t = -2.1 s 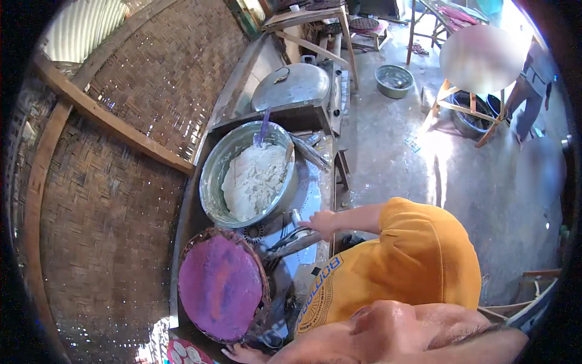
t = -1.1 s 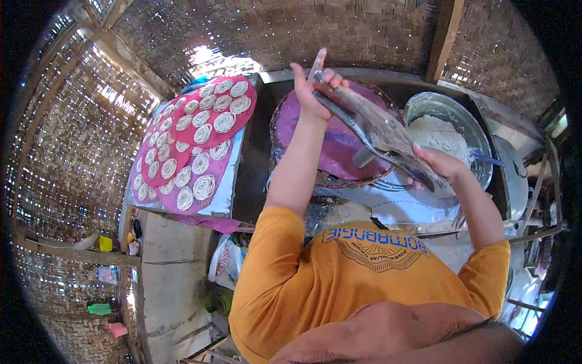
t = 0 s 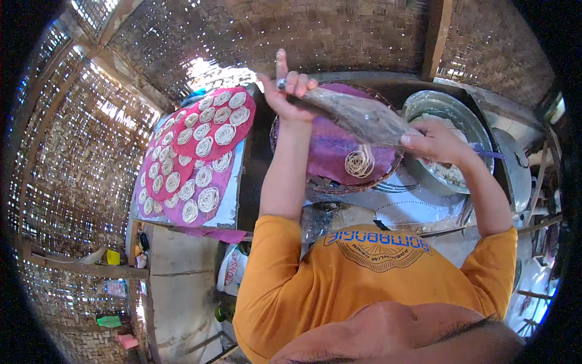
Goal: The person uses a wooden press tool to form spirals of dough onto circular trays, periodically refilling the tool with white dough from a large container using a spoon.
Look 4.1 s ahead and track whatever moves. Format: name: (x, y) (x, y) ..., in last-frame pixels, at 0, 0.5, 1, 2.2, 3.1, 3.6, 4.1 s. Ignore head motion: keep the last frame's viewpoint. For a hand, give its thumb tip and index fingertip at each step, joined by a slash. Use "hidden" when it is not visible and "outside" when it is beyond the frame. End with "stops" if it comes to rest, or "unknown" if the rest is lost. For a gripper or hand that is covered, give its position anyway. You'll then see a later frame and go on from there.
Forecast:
wooden press plunger with handles: (364, 118) (376, 135) (379, 133) (330, 122) (320, 115) (340, 132) (342, 127)
press barrel with dark handles: (350, 130) (353, 135) (352, 126) (328, 139) (313, 129) (333, 143) hidden
left hand: (255, 78)/(281, 52) (317, 88)/(344, 82) (367, 144)/(372, 144) (247, 100)/(272, 80) (219, 93)/(240, 72) (249, 100)/(274, 96) (335, 133)/(341, 136)
right hand: (405, 142)/(406, 146) (417, 162)/(417, 168) (415, 159)/(414, 164) (361, 127)/(370, 150) (360, 129)/(368, 129) (376, 145)/(387, 154) (381, 145)/(388, 154)

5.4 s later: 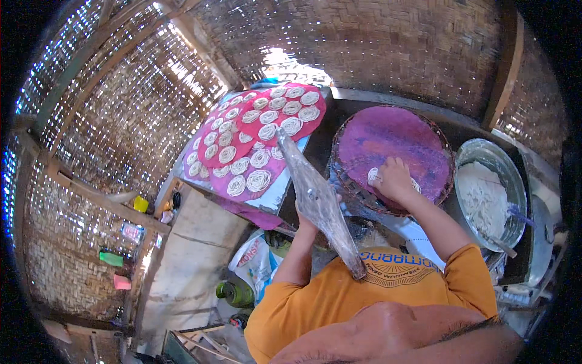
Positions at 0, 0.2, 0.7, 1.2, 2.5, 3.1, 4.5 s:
wooden press plunger with handles: (316, 198) (328, 196) (396, 182) (510, 197) (472, 205) (453, 204) (487, 209)
press barrel with dark handles: (307, 211) (319, 209) (406, 220) (487, 227) (431, 189) (417, 176) (485, 182)
wooden spoon: (496, 242) (496, 242) (496, 242) hidden (500, 239) (501, 228) (520, 189)
white dough spiral: (376, 177) (373, 182) (491, 192) hidden hidden hidden hidden
left hand: (328, 195)/(325, 185) (348, 200)/(341, 187) (401, 200)/(398, 186) (479, 218)/(481, 212) (448, 211)/(440, 161) (425, 207)/(424, 175) (488, 192)/(486, 172)
right hand: (374, 184)/(383, 174) (372, 187)/(378, 179) (489, 196)/(493, 189) (506, 221)/(521, 200) (502, 239)/(502, 238) (500, 229)/(499, 225) (532, 211)/(526, 203)

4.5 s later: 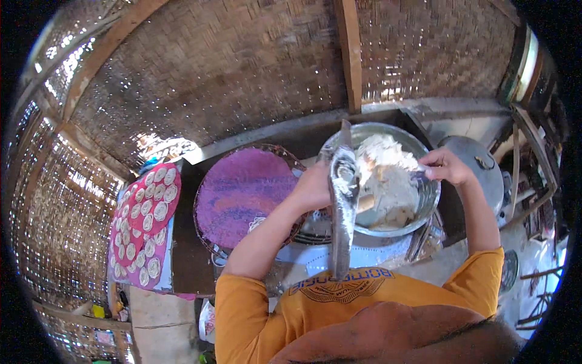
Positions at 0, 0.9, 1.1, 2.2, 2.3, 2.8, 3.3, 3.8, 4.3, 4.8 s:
wooden press plunger with handles: (359, 207) (352, 207) (357, 208) (361, 206) (366, 204) (366, 209) (322, 208) (331, 206) (227, 237) (218, 247)
press barrel with dark handles: (343, 182) (335, 183) (341, 184) (346, 176) (354, 176) (358, 183) (249, 174) (254, 234) (247, 252) (234, 263)
wooden spoon: (400, 161) (386, 147) (392, 160) (386, 191) (394, 171) (387, 169) (395, 214) stops
left hand: (349, 192)/(343, 169) (340, 179)/(333, 172) (344, 183)/(336, 176) (358, 173)/(356, 166) (361, 173)/(360, 162) (361, 179)/(356, 162) (277, 187)/(275, 165) (273, 243)/(264, 204) (257, 250)/(247, 229) (256, 259)/(242, 231)
right hand: (427, 176)/(417, 170) (435, 150)/(435, 140) (430, 158)/(429, 151) (403, 203)/(405, 200) (413, 196)/(416, 192) (398, 185)/(404, 180) (395, 214)/(393, 193) (347, 230)/(317, 202) (280, 280)/(248, 254) (257, 288)/(226, 256)

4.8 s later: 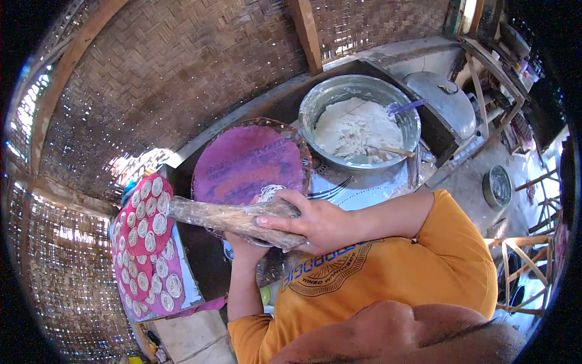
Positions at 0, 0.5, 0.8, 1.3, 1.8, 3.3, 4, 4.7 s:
wooden press plunger with handles: (244, 219) (230, 216) (214, 172) (226, 176) (215, 180) (235, 157) (198, 181) (189, 188)
press barrel with dark handles: (259, 238) (230, 245) (236, 199) (230, 200) (215, 200) (234, 174) (204, 198) (189, 203)
left hand: (280, 226)/(257, 202) (155, 254)/(136, 195) (150, 202)/(140, 167) (156, 201)/(167, 195) (145, 209)/(156, 205) (244, 196)/(238, 187) (137, 214)/(139, 185) (127, 229)/(122, 200)
right hand: (297, 250)/(259, 222) (302, 221)/(288, 245) (276, 156)/(266, 187) (268, 172)/(273, 176) (275, 176)/(271, 171) (283, 168)/(273, 158) (226, 171)/(245, 179) (229, 173)/(231, 167)

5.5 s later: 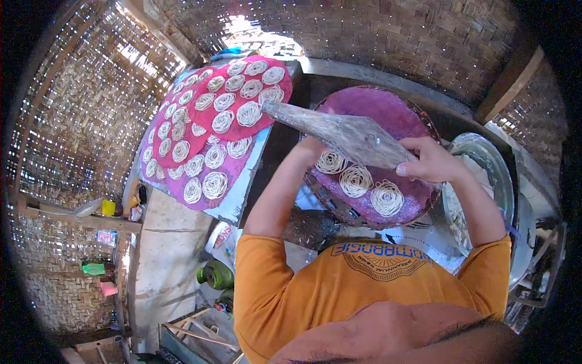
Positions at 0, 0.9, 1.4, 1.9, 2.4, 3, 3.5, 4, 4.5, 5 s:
wooden press plunger with handles: (353, 138) (379, 127) (392, 129) (398, 139) (403, 143) (413, 140) (426, 127) (425, 129) (301, 177) (262, 201)
press barrel with dark handles: hidden (367, 141) (383, 145) (383, 147) (389, 152) hidden hidden hidden hidden (270, 228)
left hand: (332, 115)/(346, 120) (289, 86)/(314, 76) (303, 74)/(332, 59) (292, 73)/(324, 56) (287, 75)/(323, 61) (393, 134)/(393, 140) (394, 133)/(389, 139) (371, 152)/(368, 128) (299, 161)/(291, 149) (284, 190)/(274, 180)
right hand: (399, 172)/(396, 158) (418, 165)/(408, 164) (425, 157)/(424, 171) (436, 172)/(432, 166) (436, 178)/(432, 160) (448, 183)/(447, 170) (452, 173)/(450, 166) (449, 177)/(445, 172) (402, 166)/(405, 153) (398, 169)/(401, 165)

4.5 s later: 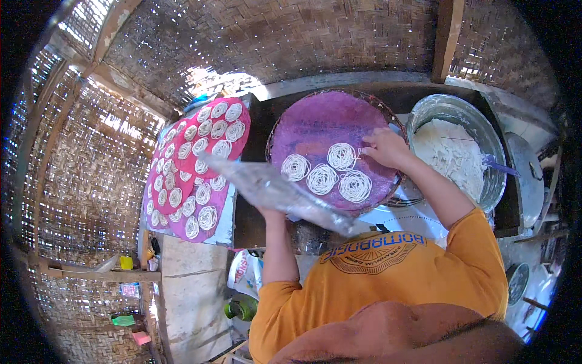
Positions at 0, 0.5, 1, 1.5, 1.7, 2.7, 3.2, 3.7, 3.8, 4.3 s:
wooden press plunger with handles: (277, 192) (247, 221) (250, 221) (253, 220) (253, 227) (255, 223) (443, 180) (521, 191) (515, 182) (470, 153)
press barrel with dark handles: hidden (260, 243) (270, 245) (271, 245) (273, 243) (280, 235) (421, 195) (450, 161) (451, 149) (426, 138)
left hand: (272, 179)/(261, 171) (263, 207)/(252, 201) (268, 207)/(255, 201) (271, 207)/(259, 200) (266, 212)/(255, 206) (274, 202)/(272, 192) (411, 181)/(410, 171) (442, 171)/(438, 159) (447, 163)/(443, 148) (453, 153)/(452, 129)
right hand: (363, 152)/(364, 140) (364, 157)/(365, 153) (365, 155)/(365, 151) (368, 134)/(370, 131) (426, 120)/(429, 118) (388, 211)/(384, 214) (428, 204)/(440, 182) (527, 169)/(538, 141) (536, 167)/(545, 151) (473, 181)/(471, 169)

